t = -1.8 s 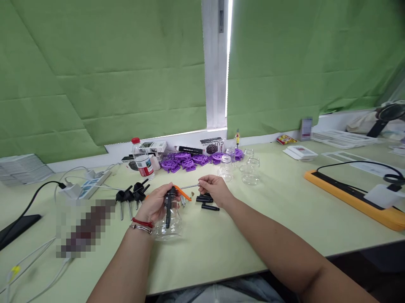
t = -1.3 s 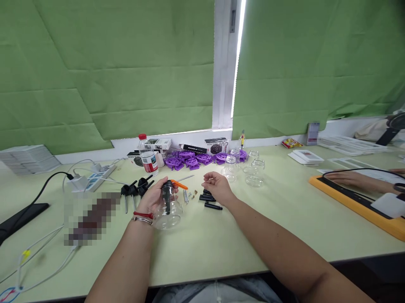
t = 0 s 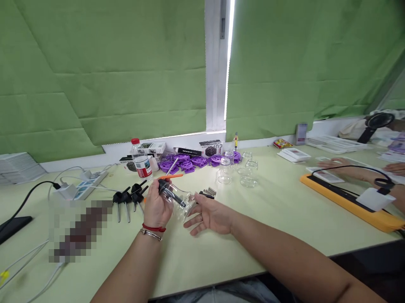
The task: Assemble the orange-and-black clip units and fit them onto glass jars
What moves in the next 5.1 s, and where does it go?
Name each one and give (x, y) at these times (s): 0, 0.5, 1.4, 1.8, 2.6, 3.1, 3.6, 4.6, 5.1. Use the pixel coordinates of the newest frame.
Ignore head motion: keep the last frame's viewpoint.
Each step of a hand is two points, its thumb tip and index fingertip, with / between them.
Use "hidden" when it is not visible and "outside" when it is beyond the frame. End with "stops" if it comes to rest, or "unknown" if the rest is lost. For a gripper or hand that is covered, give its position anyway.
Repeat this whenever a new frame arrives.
clear glass jar: (182, 204) (199, 196) (197, 196) (200, 197) (245, 181) (244, 178) stops
black pump cap with metal spout: (163, 186) (174, 197) (171, 196) (175, 196) (165, 192) (174, 195) (178, 188) (186, 187) (181, 186)
orange lever: (173, 177) (178, 178) (175, 177) (179, 179) (166, 176) (179, 180) (185, 178) (190, 182) (179, 183)
black pump tube: (178, 200) (197, 196) (194, 196) (193, 199) (182, 189) (194, 200) (193, 199) (194, 203) (195, 203)
left hand: (157, 180)/(162, 180) (176, 181)/(175, 193) (172, 181)/(175, 191) (176, 182)/(178, 193) (163, 178)/(164, 191) (173, 180)/(175, 193) (161, 180)/(173, 181) (185, 192)/(186, 176) (190, 200)/(183, 179)
right hand: (196, 193)/(191, 203) (203, 200)/(200, 185) (206, 204)/(200, 185) (204, 203)/(201, 188) (238, 191)/(250, 180) (231, 182)/(236, 175) (191, 205)/(192, 212) (193, 210)/(193, 217) (198, 201)/(192, 211)

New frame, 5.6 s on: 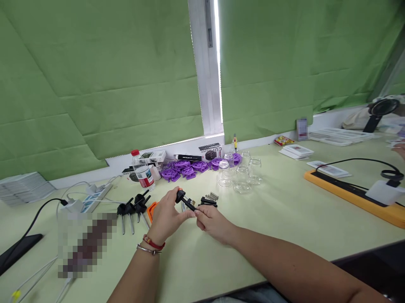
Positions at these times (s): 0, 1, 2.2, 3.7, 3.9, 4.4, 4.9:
black pump cap with metal spout: (180, 196) (179, 205) stops
black pump tube: (191, 207) (186, 215) (189, 217) stops
left hand: (190, 210)/(183, 189) (187, 221)/(178, 202) (195, 220)/(183, 208) stops
right hand: (194, 211)/(196, 222) (186, 220)/(190, 230) (196, 217)/(189, 217) (197, 218)/(190, 216) stops

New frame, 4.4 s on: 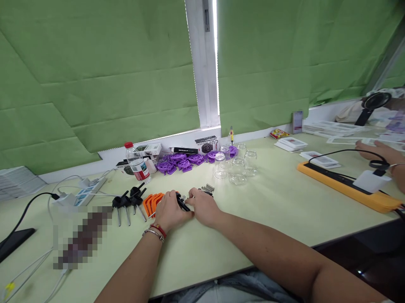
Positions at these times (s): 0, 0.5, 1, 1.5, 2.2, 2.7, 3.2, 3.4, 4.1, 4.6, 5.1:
black pump cap with metal spout: (177, 197) (177, 198) (178, 197) (177, 197) (178, 196) (177, 195) (177, 192) (176, 192) (169, 191) (167, 192) (166, 198)
left hand: (192, 212)/(179, 201) (192, 212)/(180, 200) (192, 211)/(180, 201) (191, 211)/(179, 200) (192, 211)/(179, 200) (191, 211)/(179, 197) (192, 212)/(180, 188) (191, 211)/(178, 188) (185, 207)/(172, 189) (182, 207)/(170, 189) (175, 202)/(165, 194)
right hand: (193, 209)/(187, 207) (192, 208)/(188, 208) (193, 210)/(187, 208) (193, 209)/(189, 208) (193, 210)/(189, 210) (193, 203)/(189, 204) (187, 202)/(186, 204) (186, 202)/(186, 204) (190, 202)/(188, 204) (185, 204)/(187, 208) (190, 209)/(196, 215)

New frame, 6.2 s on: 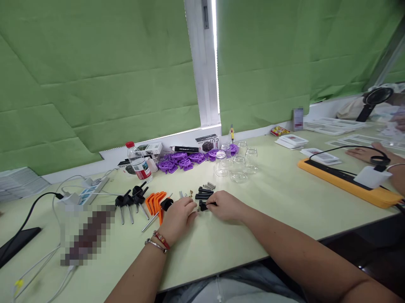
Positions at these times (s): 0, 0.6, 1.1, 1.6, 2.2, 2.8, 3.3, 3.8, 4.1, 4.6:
left hand: (196, 210)/(196, 210) (193, 211)/(192, 218) (195, 211)/(196, 214) (193, 208)/(192, 216) (194, 193)/(194, 200) (199, 184)/(201, 189) (201, 184)/(202, 188) (201, 183)/(206, 187) (201, 182)/(206, 182) (201, 179)/(203, 177)
right hand: (211, 206)/(214, 215) (213, 208)/(213, 211) (213, 211)/(215, 212) (212, 212)/(214, 209) (219, 186)/(217, 187) (218, 185)/(215, 182) (217, 187)/(212, 185) stops

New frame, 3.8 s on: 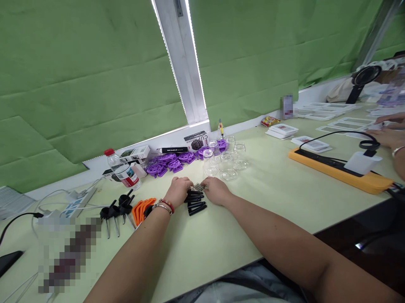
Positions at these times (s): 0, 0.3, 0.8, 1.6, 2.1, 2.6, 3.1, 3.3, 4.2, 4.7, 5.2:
orange lever: (142, 223) (142, 223) (142, 223) (142, 223) (142, 223) (142, 223) (142, 223) (142, 223) (142, 223) (142, 223) (152, 235)
black pump tube: (198, 210) (198, 210) (198, 210) (198, 210) (198, 210) (198, 210) (201, 205) (203, 202) (207, 198) (202, 201) (202, 201)
bunch of black tubes: (196, 199) (196, 199) (196, 199) (196, 199) (196, 199) (196, 199) (198, 198) (200, 196) (203, 192) (198, 193) (195, 195)
left hand: (188, 186)/(193, 190) (188, 185)/(194, 185) (187, 182)/(190, 179) (186, 185)/(187, 187) (191, 186)/(191, 188) (192, 184)/(192, 187) (198, 209)/(196, 193) (201, 206)/(198, 192) (206, 201)/(199, 189) (194, 200)/(186, 187) (159, 215)/(155, 216)

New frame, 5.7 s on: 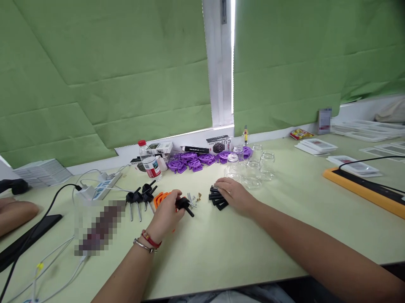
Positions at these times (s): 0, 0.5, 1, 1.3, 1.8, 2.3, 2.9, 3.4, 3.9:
black pump cap with metal spout: (183, 203) (193, 207) (193, 219) (190, 229) (144, 188) (150, 191) (166, 193) (122, 193) (130, 197)
orange lever: (180, 219) (187, 211) (184, 219) (176, 233) (144, 200) (153, 201) (170, 210) (183, 201) (175, 207)
left hand: (182, 208)/(183, 197) (192, 210)/(194, 194) (193, 226)/(196, 209) (187, 238)/(197, 212) (143, 188)/(146, 184) (150, 186)/(152, 188) (170, 191)/(171, 188) (134, 187)/(125, 188) (146, 199)/(139, 192)
right hand: (220, 190)/(213, 190) (198, 210)/(205, 217) (198, 213)/(194, 215) (194, 209)/(195, 210) (188, 205)/(182, 208) (176, 212)/(167, 210) (172, 198)/(171, 199) (174, 194)/(182, 199) (169, 203)/(179, 187)

